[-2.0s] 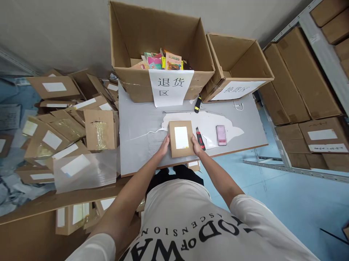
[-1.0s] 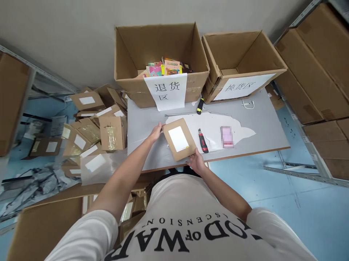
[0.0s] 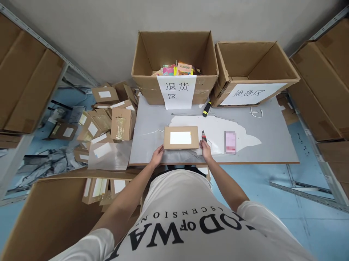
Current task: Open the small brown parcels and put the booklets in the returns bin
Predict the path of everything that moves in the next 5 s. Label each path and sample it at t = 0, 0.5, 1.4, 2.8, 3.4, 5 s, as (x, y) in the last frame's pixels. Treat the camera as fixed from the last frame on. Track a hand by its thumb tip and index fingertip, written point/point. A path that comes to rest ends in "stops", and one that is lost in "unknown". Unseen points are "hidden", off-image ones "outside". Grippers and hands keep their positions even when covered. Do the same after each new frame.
left hand: (165, 151)/(165, 144) (170, 152)/(167, 143) (165, 145)/(165, 138) (167, 151)/(165, 143) (166, 143)/(166, 139) (169, 151)/(168, 145)

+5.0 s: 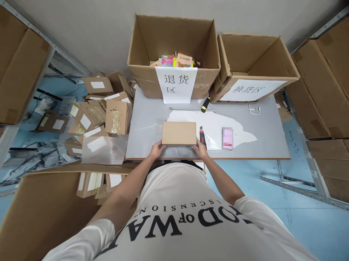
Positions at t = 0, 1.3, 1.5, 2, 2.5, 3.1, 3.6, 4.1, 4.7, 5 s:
red and black utility knife: (202, 137) (202, 137) (202, 137) (202, 137) (167, 130) (133, 137) (133, 131) (190, 123) (239, 127) (238, 131)
left hand: (167, 146)/(166, 140) (165, 135)/(163, 133) (165, 134)/(162, 132) (179, 150)/(178, 138) (178, 150)/(178, 138) (178, 151)/(177, 138) (178, 152)/(177, 138) (178, 151)/(177, 137) (178, 150)/(176, 138) (180, 146)/(175, 136)
right hand: (193, 147)/(196, 136) (195, 131)/(196, 133) (201, 130)/(198, 132) (200, 145)/(203, 140) (196, 134)/(192, 123) (186, 133)/(173, 129) (183, 132)/(172, 129) (205, 130)/(193, 130) (228, 139)/(216, 134) (217, 143)/(214, 137)

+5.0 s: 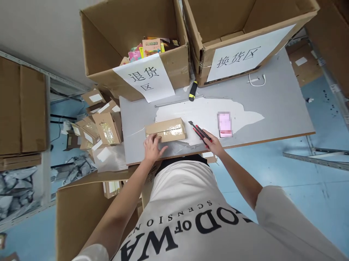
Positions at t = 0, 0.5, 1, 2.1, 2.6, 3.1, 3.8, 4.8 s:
red and black utility knife: (199, 133) (195, 134) (187, 134) (177, 141) (179, 151) (173, 141) (166, 140) (78, 178)
left hand: (167, 147)/(160, 137) (169, 144)/(156, 125) unknown
right hand: (204, 138)/(203, 129) (199, 138)/(198, 130) (196, 137)/(197, 129) (198, 145)/(198, 136) (208, 146)/(211, 135) (198, 133)/(202, 128) (198, 132)/(200, 128) unknown

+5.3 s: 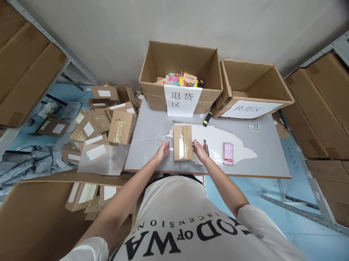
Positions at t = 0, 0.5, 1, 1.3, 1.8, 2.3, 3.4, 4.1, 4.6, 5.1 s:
red and black utility knife: (206, 149) (206, 149) (206, 149) (206, 149) (208, 150) (207, 152) (207, 152) (214, 154) (203, 139) (207, 147)
left hand: (163, 141)/(170, 142) (167, 144)/(175, 140) (171, 153)/(179, 148) (176, 153)/(177, 151) (174, 152)/(168, 139) (174, 155)/(168, 129) (174, 153)/(169, 131) (175, 154)/(168, 131) (176, 159)/(178, 147) (175, 158)/(178, 146)
right hand: (194, 140)/(193, 138) (194, 140)/(187, 140) (185, 131)/(183, 135) (201, 135)/(200, 132) (205, 156)/(207, 153) (206, 157)/(206, 151) (208, 162)/(206, 156) (214, 161)/(214, 155) (203, 141)/(205, 134) (203, 155)/(209, 146)

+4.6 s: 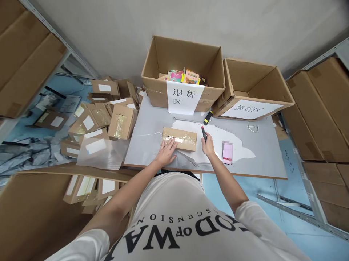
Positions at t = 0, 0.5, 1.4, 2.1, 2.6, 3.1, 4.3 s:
red and black utility knife: (204, 135) (207, 145) (206, 149) stops
left hand: (175, 156)/(178, 143) (174, 155)/(178, 143) (175, 158)/(178, 144) (174, 155)/(178, 143) (161, 148)/(167, 132) (161, 146)/(167, 133) (177, 145)/(178, 136)
right hand: (204, 139)/(205, 132) (203, 153)/(208, 145) (188, 135)/(184, 134) (188, 125)/(189, 124) (180, 148)/(179, 141) (181, 159)/(174, 154) (181, 144)/(182, 140)

